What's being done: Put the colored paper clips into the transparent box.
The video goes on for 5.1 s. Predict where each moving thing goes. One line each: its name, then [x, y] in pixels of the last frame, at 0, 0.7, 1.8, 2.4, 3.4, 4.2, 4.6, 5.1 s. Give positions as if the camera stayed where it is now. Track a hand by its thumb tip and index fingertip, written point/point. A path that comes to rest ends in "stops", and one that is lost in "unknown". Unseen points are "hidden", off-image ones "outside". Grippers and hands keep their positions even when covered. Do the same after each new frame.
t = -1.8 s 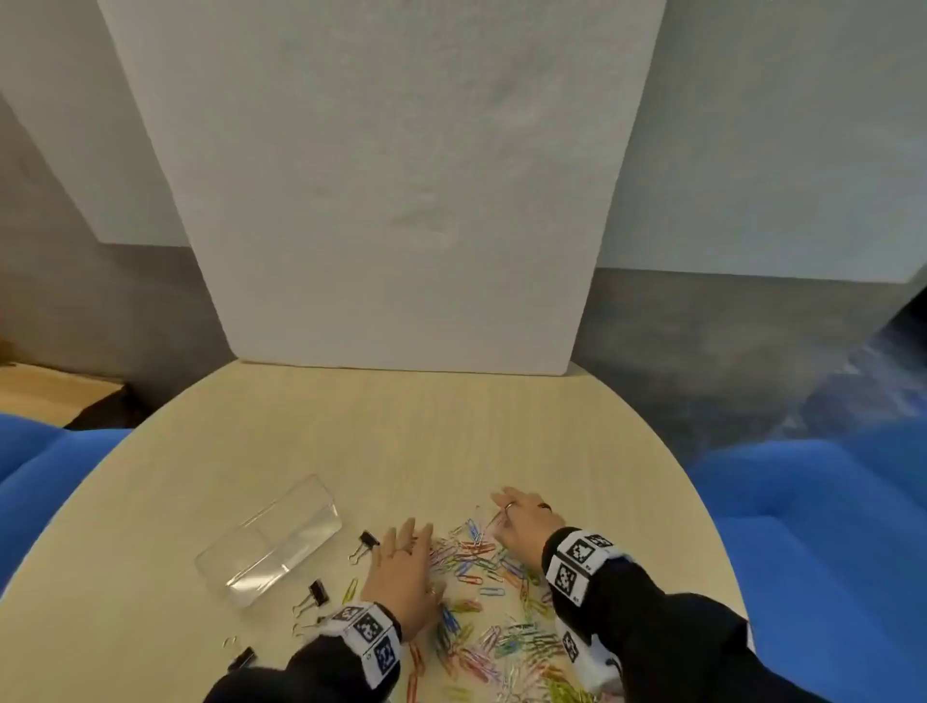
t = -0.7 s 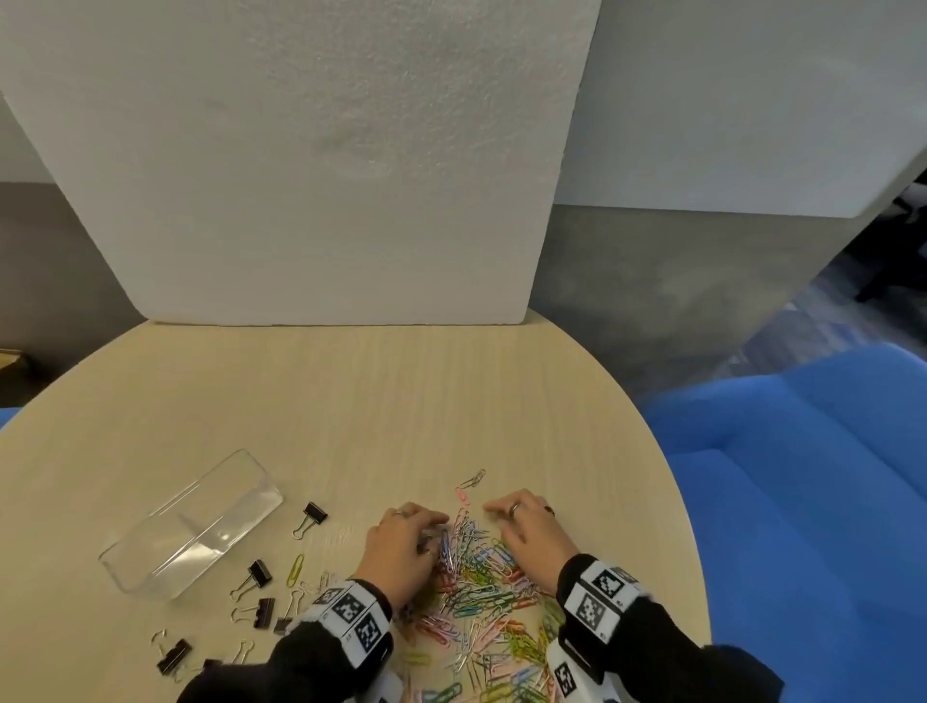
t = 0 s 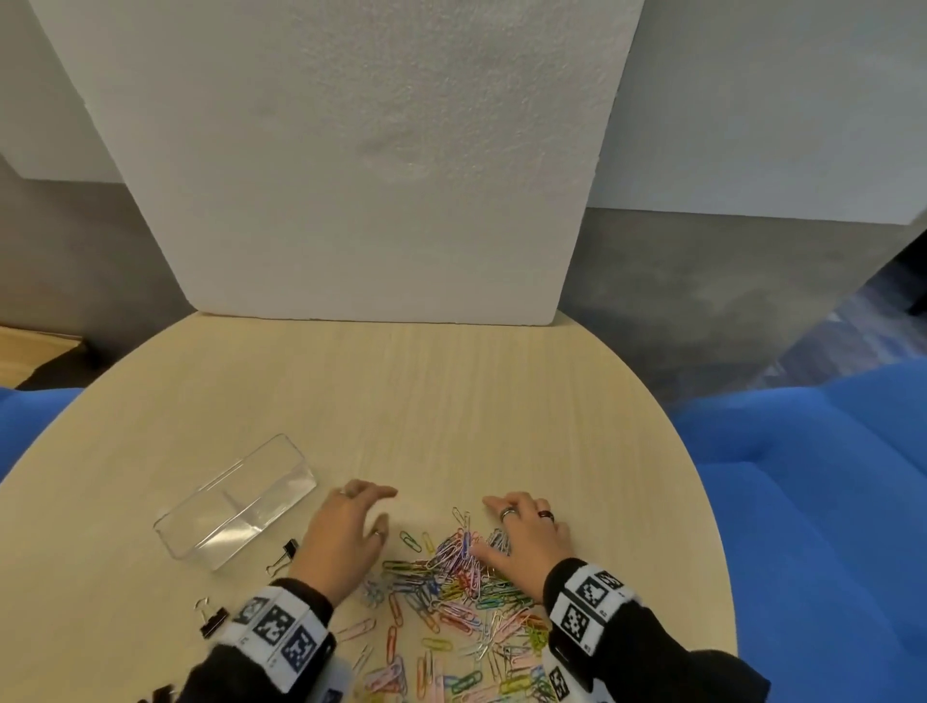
transparent plastic box: [235, 503] [245, 498] [364, 530] [371, 518] [258, 509] [249, 547] [242, 549] [276, 566]
pile of colored paper clips: [456, 597] [426, 623] [410, 682] [410, 682] outside outside outside [459, 696]
left hand: [389, 506]/[401, 478] [248, 533]/[224, 453] [341, 566]/[356, 480] [354, 549]/[368, 466] [237, 556]/[220, 484] [227, 593]/[210, 519] [222, 594]/[203, 521] [254, 610]/[239, 535]
right hand: [472, 543]/[483, 495] [444, 578]/[441, 570] [381, 421]/[380, 403] [404, 492]/[388, 474] [378, 530]/[381, 504] [366, 613]/[343, 571] [362, 667]/[336, 619] outside

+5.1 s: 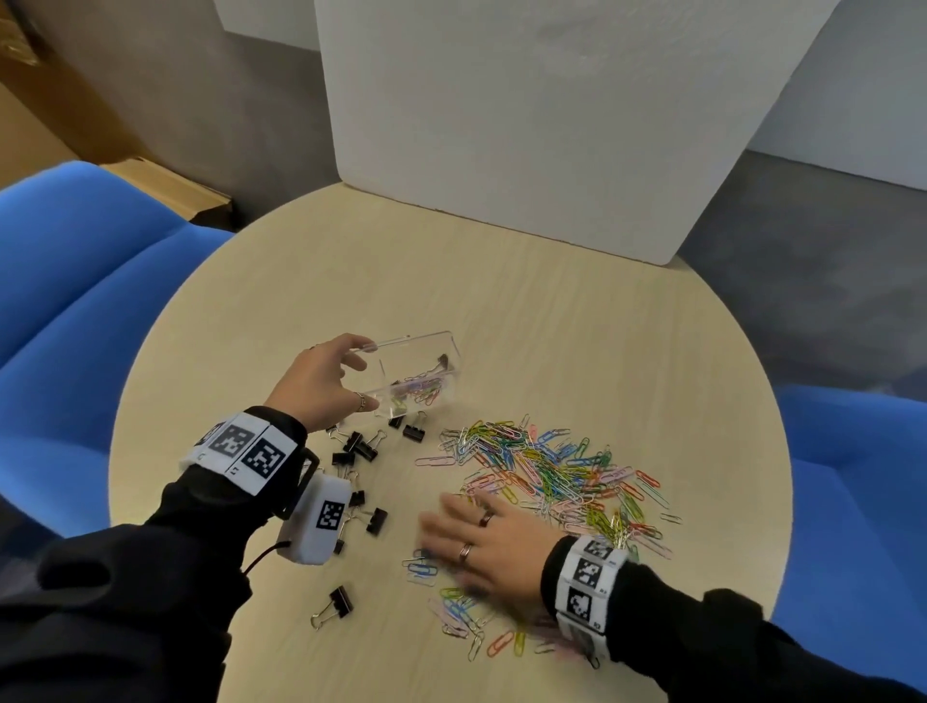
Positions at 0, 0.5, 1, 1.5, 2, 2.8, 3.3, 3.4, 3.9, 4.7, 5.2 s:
transparent plastic box: [401, 377] [409, 379] [428, 370] [440, 368] [446, 384] [462, 396] [451, 397] [453, 397] [463, 397] [480, 391] [472, 384]
left hand: [381, 402]/[376, 346] [393, 405]/[390, 349] [410, 392]/[408, 339] [423, 390]/[421, 336] [424, 402]/[429, 350] [446, 413]/[455, 358] [438, 417]/[445, 359] [437, 418]/[444, 359] [448, 414]/[454, 354] [468, 411]/[473, 350] [455, 405]/[462, 343]
right hand: [462, 574]/[439, 542] [467, 507]/[457, 482] [499, 439]/[503, 408] [492, 494]/[483, 458] [513, 454]/[512, 435] [493, 374]/[487, 357] [478, 385]/[468, 363] [478, 386]/[467, 365] [485, 418]/[482, 383] [511, 408]/[493, 402] [501, 397]/[488, 389]

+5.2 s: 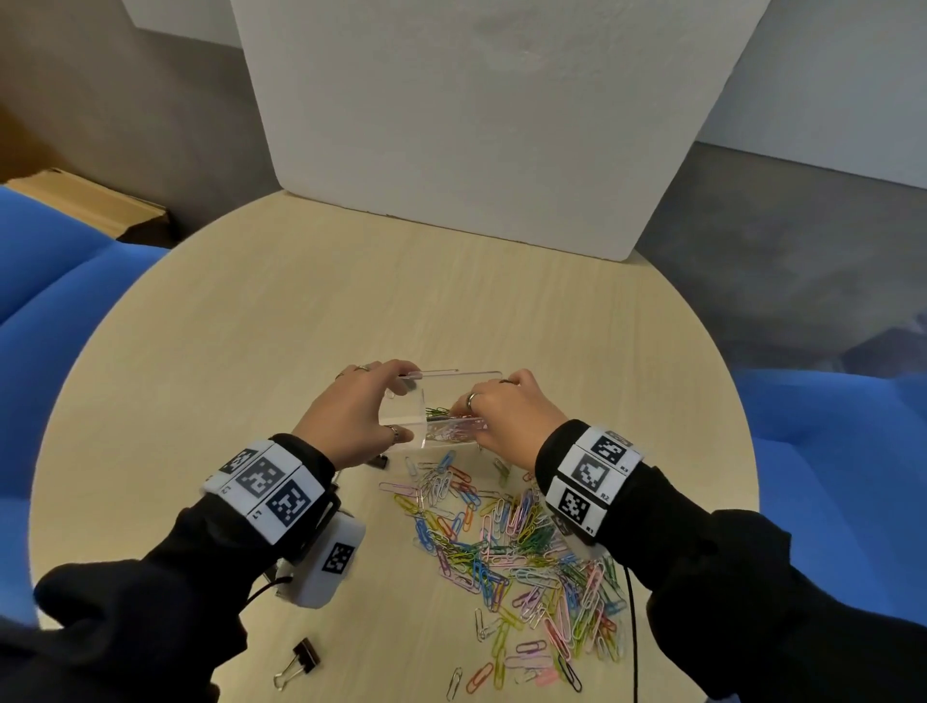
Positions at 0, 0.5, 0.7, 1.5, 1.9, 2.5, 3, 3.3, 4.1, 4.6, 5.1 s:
transparent plastic box: [432, 409] [427, 402] [430, 403] [429, 381] [417, 378] [389, 388] [392, 394] [401, 400] [433, 410] [437, 405] [467, 401]
pile of colored paper clips: [510, 554] [510, 554] [510, 554] [510, 554] [509, 551] [513, 556] [513, 557] [521, 558] [521, 552] [521, 552] [537, 544]
left hand: [414, 433]/[418, 365] [412, 424]/[412, 359] [416, 423]/[418, 358] [405, 405]/[406, 347] [396, 404]/[395, 346] [367, 417]/[364, 356] [369, 418]/[366, 360] [378, 423]/[378, 365] [411, 431]/[420, 371] [420, 428]/[426, 371] [448, 424]/[447, 370]
right hand: [463, 419]/[449, 410] [460, 411]/[456, 398] [468, 414]/[462, 410] [499, 420]/[493, 416] [459, 467]/[445, 459] [421, 534]/[397, 495] [434, 544]/[431, 492] [452, 561]/[441, 523] [472, 379]/[461, 367] [463, 392]/[459, 386] [544, 458]/[537, 446]

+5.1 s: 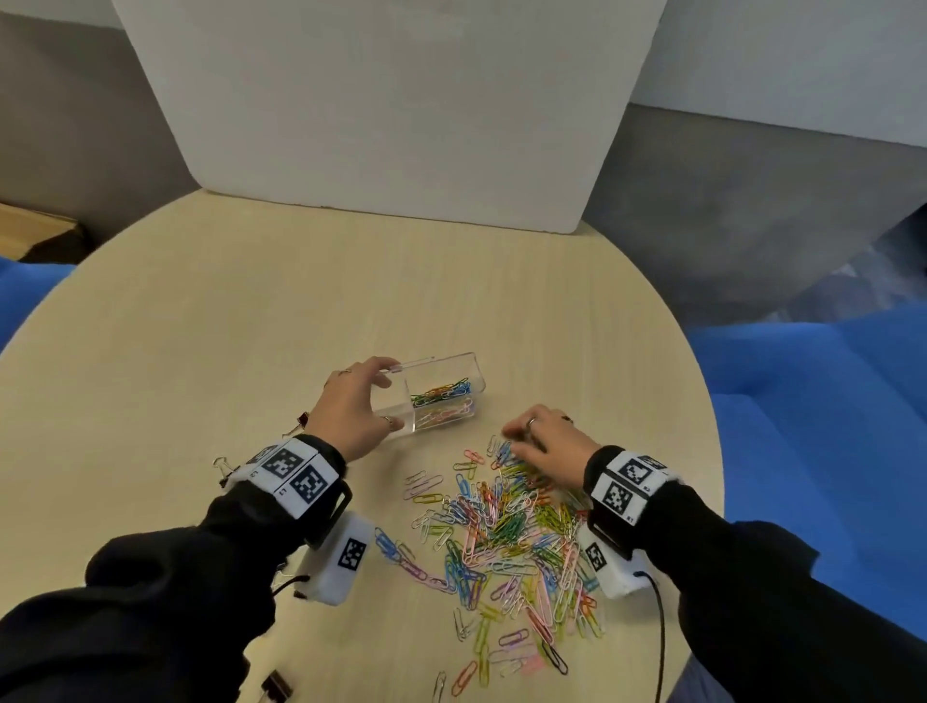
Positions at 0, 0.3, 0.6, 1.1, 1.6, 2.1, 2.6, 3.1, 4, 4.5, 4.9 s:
transparent plastic box: [423, 396] [425, 392] [427, 391] [427, 391] [416, 408] [410, 409] [409, 409] [416, 404] stops
left hand: [406, 422]/[399, 366] [408, 417]/[402, 363] [408, 416]/[402, 362] [405, 416]/[401, 361] [393, 430]/[394, 371] stops
right hand: [510, 444]/[502, 432] [553, 428]/[549, 425] [504, 464]/[509, 445] [479, 498]/[478, 472] [482, 402]/[480, 381] [436, 400]/[426, 387] [418, 423]/[419, 396] [467, 385]/[462, 367] [609, 476]/[603, 473] [520, 543]/[531, 495] [514, 493]/[515, 482]

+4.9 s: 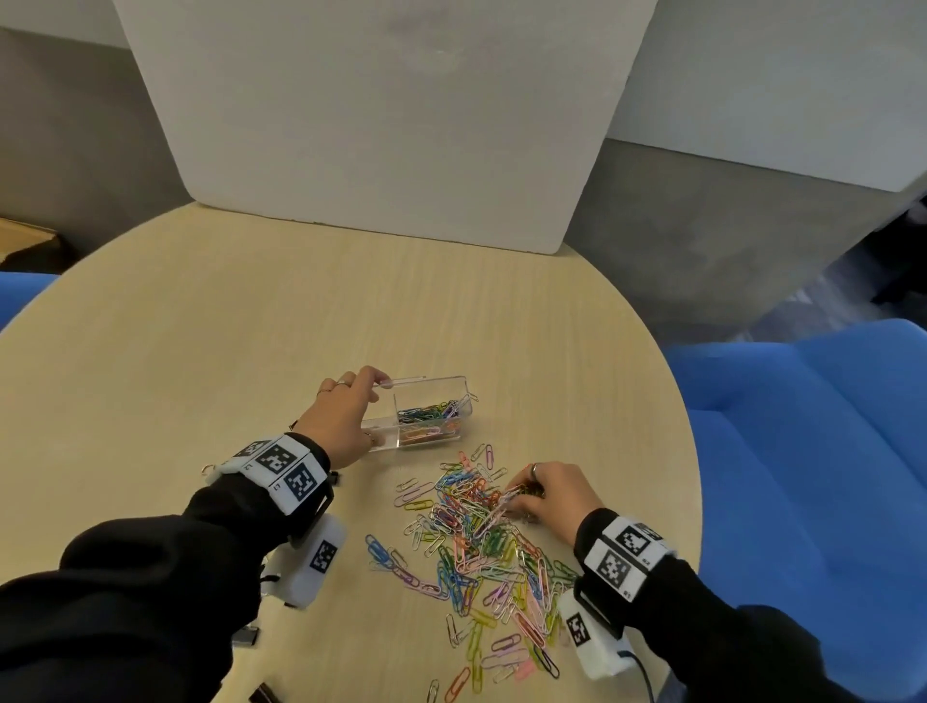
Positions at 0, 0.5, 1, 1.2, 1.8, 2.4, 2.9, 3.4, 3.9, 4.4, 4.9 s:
right hand: [504, 497]/[505, 487] [431, 394]/[424, 383] [460, 388]/[463, 369] [465, 396]/[467, 400] [465, 385]/[462, 389] [639, 594]/[634, 561] [545, 558]/[557, 511] [513, 592]/[510, 542] [507, 534]/[501, 517] [448, 392]/[441, 377] [422, 408]/[422, 406]

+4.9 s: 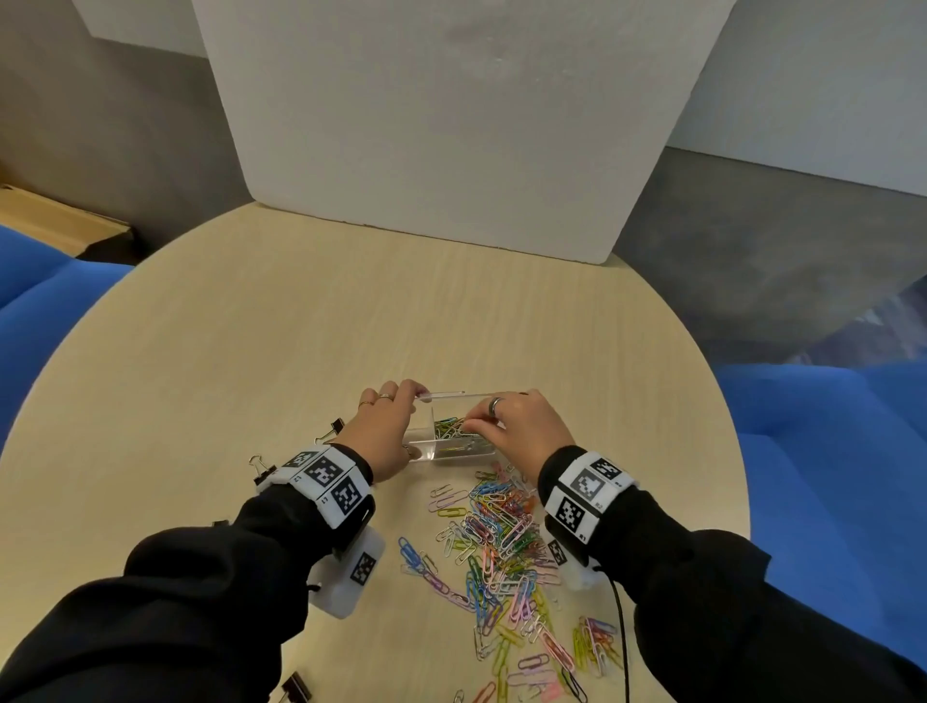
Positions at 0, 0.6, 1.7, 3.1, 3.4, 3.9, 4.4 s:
transparent plastic box: [437, 428] [442, 421] [449, 414] [445, 406] stops
pile of colored paper clips: [501, 558] [501, 558] [499, 560] [501, 566] [513, 568] [509, 554] [528, 558]
left hand: [419, 443]/[426, 387] [422, 438]/[427, 383] [423, 432]/[426, 377] [432, 429]/[424, 351] [476, 543]/[476, 525] [495, 646]/[505, 620] [528, 547]/[528, 500]
right hand: [461, 417]/[462, 414] [474, 425]/[477, 420] [499, 485]/[494, 477] [487, 482]/[477, 478] [554, 545]/[558, 539] [581, 644]/[587, 610] [546, 522]/[546, 478]

